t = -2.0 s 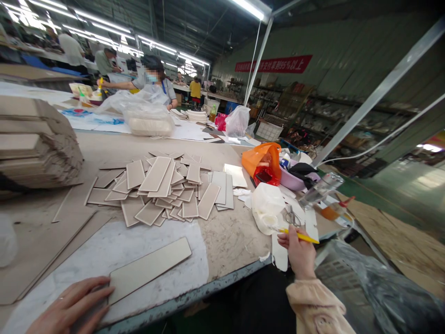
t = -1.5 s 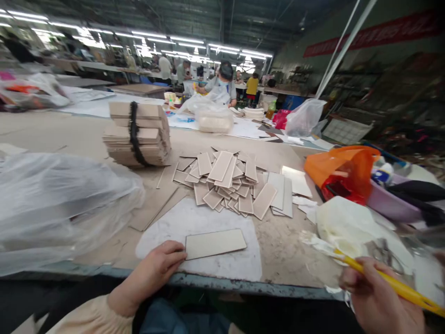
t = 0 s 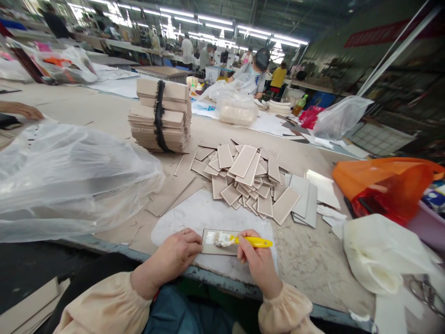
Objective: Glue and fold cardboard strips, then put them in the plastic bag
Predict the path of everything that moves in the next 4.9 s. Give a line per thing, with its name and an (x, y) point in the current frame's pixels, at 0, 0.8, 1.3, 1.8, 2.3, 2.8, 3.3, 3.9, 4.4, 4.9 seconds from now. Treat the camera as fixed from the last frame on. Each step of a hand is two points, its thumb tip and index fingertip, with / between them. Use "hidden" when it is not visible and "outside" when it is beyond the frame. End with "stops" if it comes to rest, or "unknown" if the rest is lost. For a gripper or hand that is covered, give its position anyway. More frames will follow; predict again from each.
yellow glue brush: (246, 241) (295, 250) (247, 249) (249, 248) (290, 251) (301, 251) (302, 254) (248, 242) (264, 245) (313, 254)
grey cardboard strip: (228, 244) (234, 243) (229, 243) (229, 242) (233, 242) (235, 243) (235, 243) (228, 243) (230, 246) (239, 248)
left hand: (199, 250)/(202, 257) (200, 248)/(203, 256) (200, 249)/(203, 256) (200, 249)/(203, 256) (201, 248)/(203, 256) (199, 248)/(203, 255) (199, 247)/(203, 255) (202, 249)/(203, 257) (200, 252)/(199, 260) (167, 204)/(165, 196)
right hand: (240, 235)/(238, 240) (286, 242)/(286, 247) (243, 243)/(239, 247) (242, 243)/(241, 248) (282, 244)/(280, 249) (293, 244)/(291, 247) (296, 247)/(294, 250) (243, 236)/(239, 240) (258, 239)/(256, 246) (310, 251)/(304, 247)

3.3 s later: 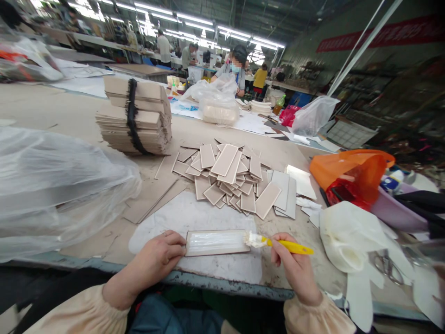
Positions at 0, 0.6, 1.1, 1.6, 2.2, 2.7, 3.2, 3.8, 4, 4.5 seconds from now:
yellow glue brush: (280, 245) (229, 239) (244, 241) (289, 244) (285, 245) (273, 239) (276, 240) (264, 241) (262, 240) (260, 240)
grey cardboard strip: (218, 242) (210, 243) (213, 245) (221, 247) (221, 247) (221, 247) (221, 247) (219, 253) stops
brown cardboard strip: hidden hidden hidden hidden (151, 192) (201, 240) (231, 237) (221, 242) stops
left hand: (181, 251)/(186, 258) (184, 253)/(185, 260) (183, 255)/(181, 264) (146, 209)/(144, 201) (140, 205)/(140, 196) (183, 233)/(182, 234) (183, 229)/(186, 230) (185, 249)/(189, 254) stops
right hand: (274, 239)/(273, 242) (223, 234)/(221, 238) (238, 236)/(237, 242) (286, 241)/(282, 238) (281, 242)/(277, 240) (261, 249)/(264, 246) (261, 241)/(270, 244) (251, 241)/(260, 244) (250, 241)/(258, 244) (247, 241)/(255, 244)

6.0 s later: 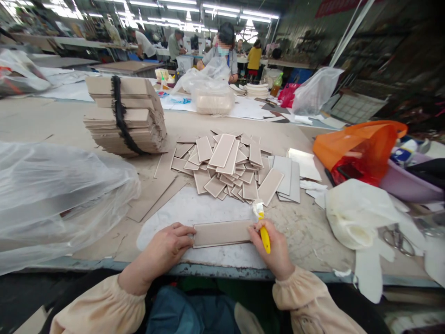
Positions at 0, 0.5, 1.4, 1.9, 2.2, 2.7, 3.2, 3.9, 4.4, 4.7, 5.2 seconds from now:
yellow glue brush: (263, 228) (262, 227) (262, 226) (261, 227) (259, 228) (216, 245) (246, 241) (229, 241) (246, 235) (257, 236) (277, 224)
grey cardboard strip: (222, 241) (224, 235) (224, 235) (223, 235) (223, 235) (225, 234) (219, 234) (226, 233) (221, 234) (228, 238) (238, 242)
brown cardboard strip: (222, 234) (224, 233) (224, 233) (224, 233) (224, 233) (225, 232) (219, 233) (227, 232) (221, 233) (229, 236) (238, 241)
left hand: (190, 242)/(192, 248) (187, 242)/(192, 248) (188, 243)/(192, 247) (194, 244)/(192, 249) (193, 245)/(192, 250) (194, 245)/(194, 249) (193, 244)/(191, 252) (202, 242)/(209, 228) (204, 240)/(208, 225) (206, 247)/(207, 232) (223, 248)/(223, 253)
right hand: (252, 229)/(257, 231) (253, 231)/(256, 231) (252, 230)/(255, 233) (252, 230)/(253, 232) (253, 231)/(250, 229) (201, 270)/(208, 251) (234, 256)/(239, 245) (213, 260)/(220, 246) (233, 253)/(238, 241) (246, 242)/(249, 241) (264, 225)/(272, 230)

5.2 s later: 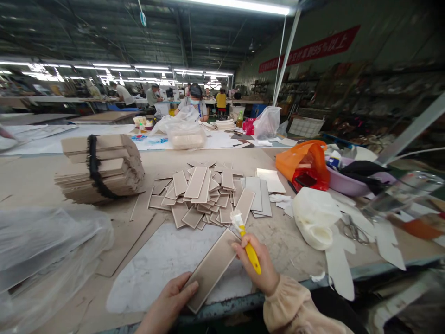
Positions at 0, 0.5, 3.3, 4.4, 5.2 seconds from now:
yellow glue brush: (247, 243) (250, 243) (250, 255) (245, 260) (212, 271)
grey cardboard strip: (212, 271) (215, 276) (195, 184) stops
brown cardboard strip: (212, 269) (215, 274) (195, 183) stops
grey cardboard strip: hidden hidden (164, 305) (207, 272) (206, 272)
left hand: (201, 283)/(204, 289) (201, 282)/(205, 297) outside/(141, 327) (173, 295)/(182, 287) (176, 302)/(186, 299)
right hand: (236, 246)/(243, 250) (241, 244)/(247, 251) (240, 259)/(245, 265) (242, 259)/(236, 259) (205, 268)/(203, 275)

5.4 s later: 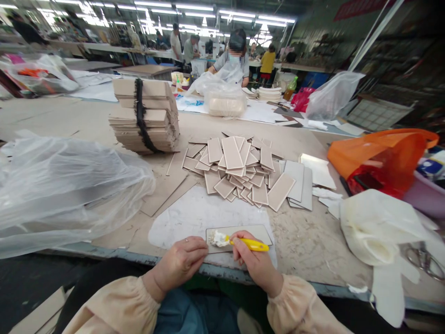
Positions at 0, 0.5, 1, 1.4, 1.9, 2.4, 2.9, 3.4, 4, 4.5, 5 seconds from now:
yellow glue brush: (242, 242) (260, 239) (292, 238) (272, 242) (243, 246) (289, 239) (281, 242) (291, 242) (292, 239) (291, 239) (268, 240)
right hand: (236, 238)/(231, 244) (253, 234)/(250, 241) (282, 229)/(281, 239) (267, 235)/(260, 241) (237, 242)/(234, 248) (280, 232)/(277, 239) (273, 236)/(271, 246) (280, 233)/(278, 243) (284, 231)/(283, 239) (283, 232)/(282, 242) (260, 235)/(255, 240)

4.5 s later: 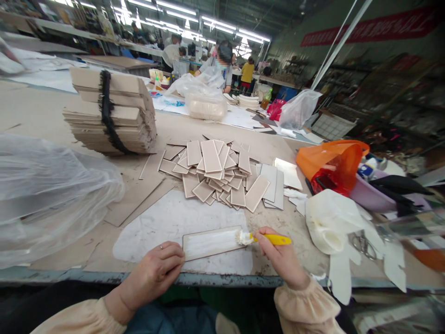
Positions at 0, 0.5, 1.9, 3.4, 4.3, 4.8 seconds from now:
yellow glue brush: (264, 238) (243, 242) (268, 235) (261, 234) (253, 234) (252, 235)
grey cardboard strip: (214, 242) (212, 244) (216, 242) (211, 251) stops
brown cardboard strip: hidden hidden (141, 189) (221, 238) (215, 239) (215, 240)
left hand: (181, 262)/(185, 268) (181, 264)/(184, 271) (134, 206)/(132, 202) (174, 255)/(183, 253) (178, 254)/(185, 256) (177, 255)/(185, 257)
right hand: (257, 232)/(257, 242) (236, 238)/(231, 243) (260, 237)/(256, 229) (249, 233)/(257, 238) (242, 235)/(247, 237) (242, 236)/(247, 238)

